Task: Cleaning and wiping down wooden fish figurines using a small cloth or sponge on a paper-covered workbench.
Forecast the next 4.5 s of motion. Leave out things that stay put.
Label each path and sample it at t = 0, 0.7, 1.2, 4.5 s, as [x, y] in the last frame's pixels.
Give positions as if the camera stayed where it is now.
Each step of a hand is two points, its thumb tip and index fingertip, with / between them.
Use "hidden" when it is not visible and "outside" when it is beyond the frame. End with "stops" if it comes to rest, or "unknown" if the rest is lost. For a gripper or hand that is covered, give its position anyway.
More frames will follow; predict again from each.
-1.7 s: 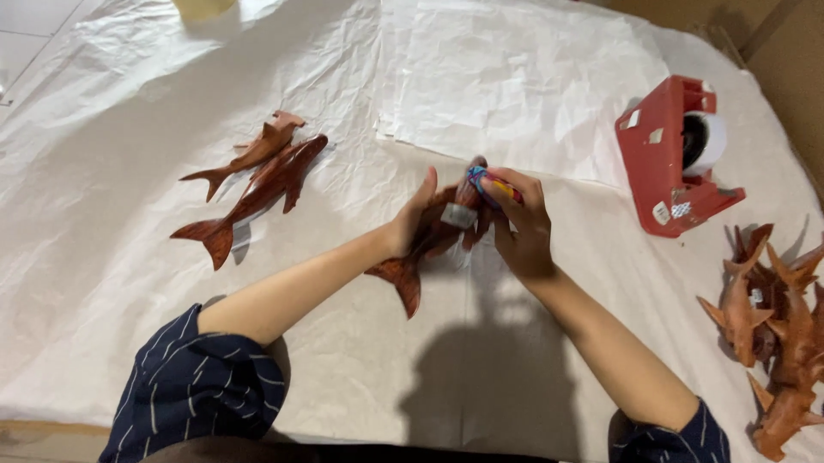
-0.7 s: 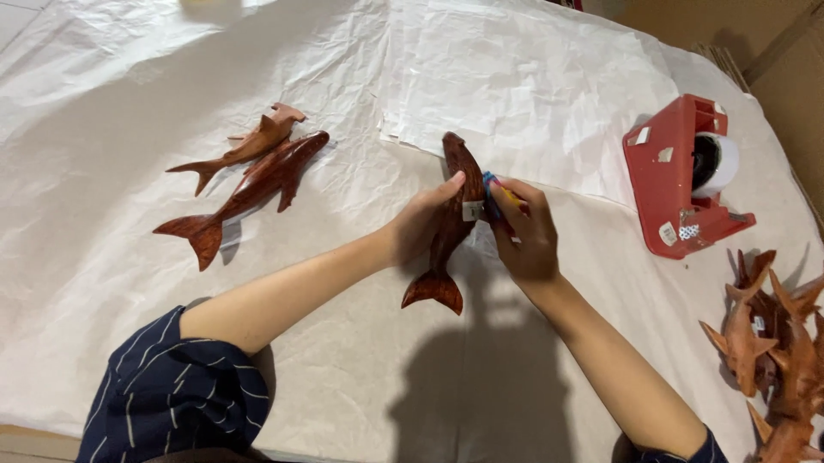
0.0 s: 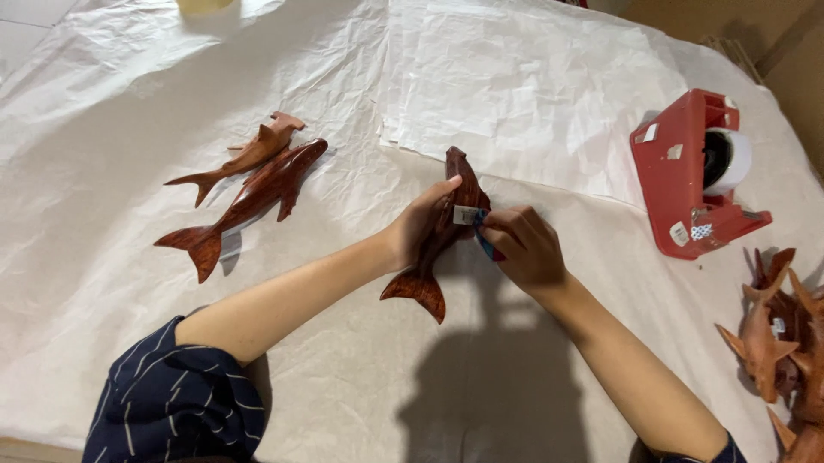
dark wooden whale figurine: [445, 225] [465, 233] [466, 231] [449, 232]
small multicolored cloth: [488, 239] [505, 193] [515, 228] [479, 223]
left hand: [451, 169]/[481, 187] [507, 209]/[503, 188] [499, 203]/[501, 188] [464, 191]/[471, 176]
right hand: [482, 232]/[482, 228] [501, 201]/[499, 176] [501, 198]/[500, 230] unknown

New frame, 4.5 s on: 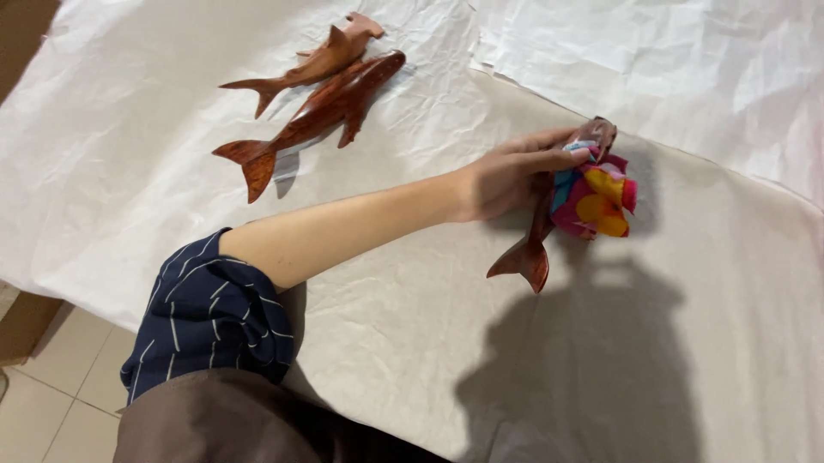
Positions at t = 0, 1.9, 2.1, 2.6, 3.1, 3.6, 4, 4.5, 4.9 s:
dark wooden whale figurine: [550, 203] [562, 202] [566, 200] [562, 201] [572, 189] [586, 221] [546, 206] [553, 191] [565, 207]
small multicolored cloth: [596, 199] [603, 197] [609, 196] [606, 194] [624, 165] [660, 174] [596, 198] [649, 186] [651, 156]
left hand: [588, 153]/[600, 131] [595, 147]/[614, 124] [602, 144]/[617, 120] [599, 147]/[617, 123] [575, 125]/[595, 120] [618, 169]/[637, 161] [603, 150]/[619, 171] [621, 154]/[628, 138] [624, 190]/[641, 144]

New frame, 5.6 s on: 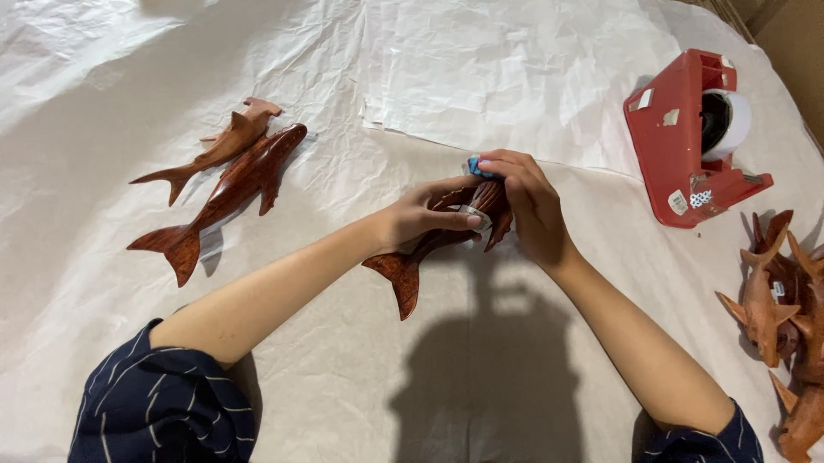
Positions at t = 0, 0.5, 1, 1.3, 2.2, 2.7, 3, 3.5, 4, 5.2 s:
dark wooden whale figurine: [448, 228] [452, 220] [464, 210] [452, 216] [427, 206] [427, 203] [430, 201] [428, 202] [425, 222] [447, 237]
small multicolored cloth: [480, 167] [494, 165] [520, 163] [522, 178] [463, 170] [458, 172] [462, 171] [459, 178] [455, 191] [448, 197]
left hand: [483, 228]/[494, 182] [482, 210]/[500, 183] [468, 190]/[484, 165] [475, 197]/[481, 170] [441, 134]/[472, 176] [429, 128]/[471, 166] [436, 129]/[476, 166] [429, 135]/[470, 177] [443, 136]/[489, 169] [407, 136]/[473, 144]
right hand: [513, 181]/[481, 166] [525, 162]/[496, 157] [533, 154]/[513, 176] [527, 159]/[515, 170] [456, 219]/[459, 160] [455, 238]/[454, 165] [456, 224]/[463, 160] [453, 221]/[460, 159] [465, 213]/[460, 174] [465, 246]/[445, 179]

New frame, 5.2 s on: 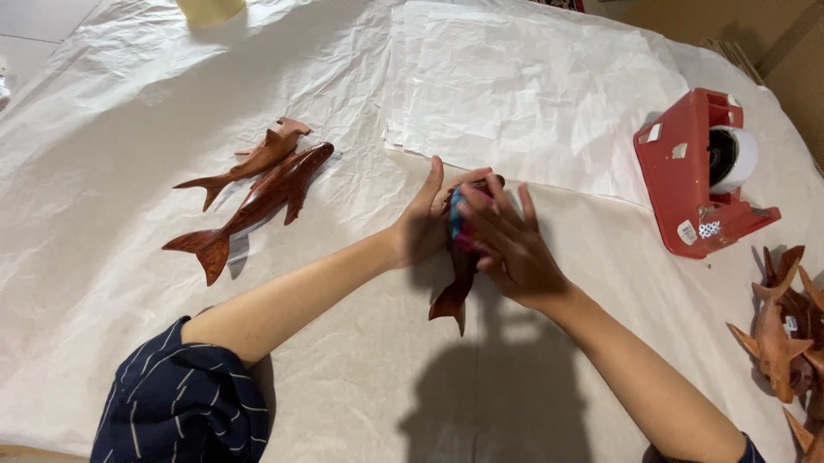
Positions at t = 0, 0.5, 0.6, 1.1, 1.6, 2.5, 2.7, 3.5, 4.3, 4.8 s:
dark wooden whale figurine: [462, 255] [467, 248] [469, 242] [467, 242] [472, 252] [475, 253] [476, 257] [488, 262] [457, 251] [467, 243]
small multicolored cloth: [465, 216] [470, 209] [488, 197] [480, 204] [468, 213] [487, 206] [480, 217] [494, 253] [460, 250] [509, 205]
left hand: [429, 158]/[489, 169] [458, 170]/[491, 167] [469, 172]/[498, 168] [465, 170]/[485, 166] [461, 172]/[479, 168] [475, 187]/[501, 194] [480, 193]/[499, 188] [478, 208]/[488, 183] [472, 184]/[491, 172] [479, 198]/[498, 192]
right hand: [479, 263]/[462, 199] [478, 253]/[466, 198] [487, 232]/[485, 179] [479, 247]/[479, 182] [480, 263]/[471, 193] [486, 248]/[488, 183] [480, 245]/[479, 201] [501, 259]/[482, 236] [475, 261]/[451, 227] [512, 210]/[514, 166]

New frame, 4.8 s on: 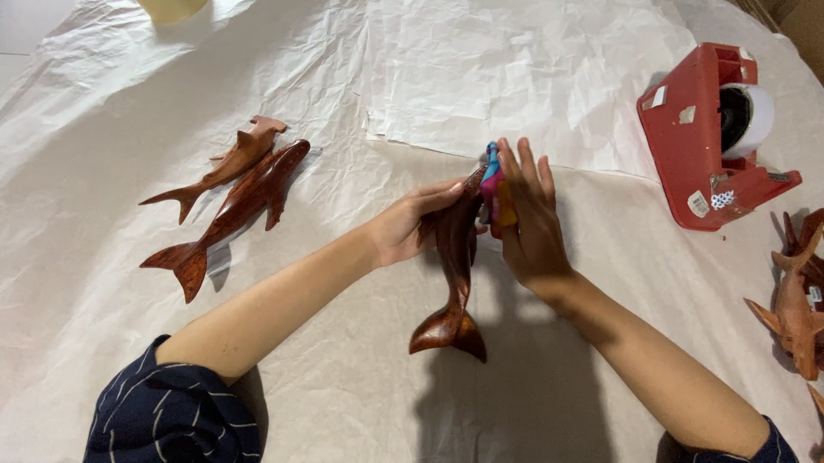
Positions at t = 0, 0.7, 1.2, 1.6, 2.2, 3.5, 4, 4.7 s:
dark wooden whale figurine: [456, 235] [439, 245] [451, 234] [450, 231] [450, 204] [464, 184] [448, 177] [460, 187]
small multicolored cloth: [496, 192] [451, 222] [480, 205] [502, 192] [531, 175] [529, 172] [494, 195] [508, 187]
left hand: [464, 186]/[486, 178] [446, 175]/[465, 169] [456, 176]/[476, 169] [458, 180]/[476, 170] [440, 169]/[425, 127] [448, 163]/[436, 145] [428, 147]/[424, 151] [472, 178]/[460, 168]
right hand: [500, 197]/[498, 149] [465, 257]/[435, 217] [508, 370]/[460, 361] [524, 422]/[521, 403] [518, 187]/[531, 150] [511, 190]/[515, 176] [501, 201]/[505, 201] [506, 197]/[520, 195]

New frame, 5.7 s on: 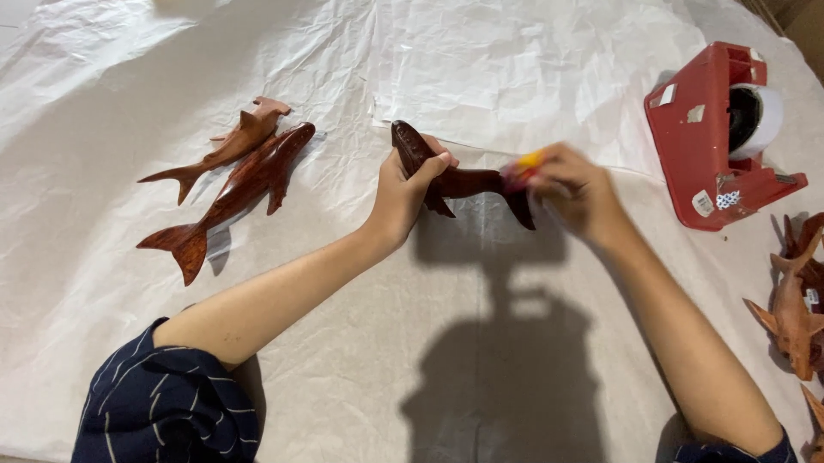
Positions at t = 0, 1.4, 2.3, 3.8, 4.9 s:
dark wooden whale figurine: [458, 183] [459, 183] [469, 172] [465, 155] [448, 144]
small multicolored cloth: [523, 171] [527, 164] [562, 155] [520, 201] [554, 169]
left hand: [453, 153]/[447, 150] [453, 146]/[445, 148] [463, 159]/[448, 122] [430, 133]/[428, 123] [416, 123]/[404, 114]
right hand: [517, 182]/[514, 174] [532, 180]/[525, 175] [555, 172]/[546, 165] [507, 185]/[515, 205] [538, 160]/[544, 186]

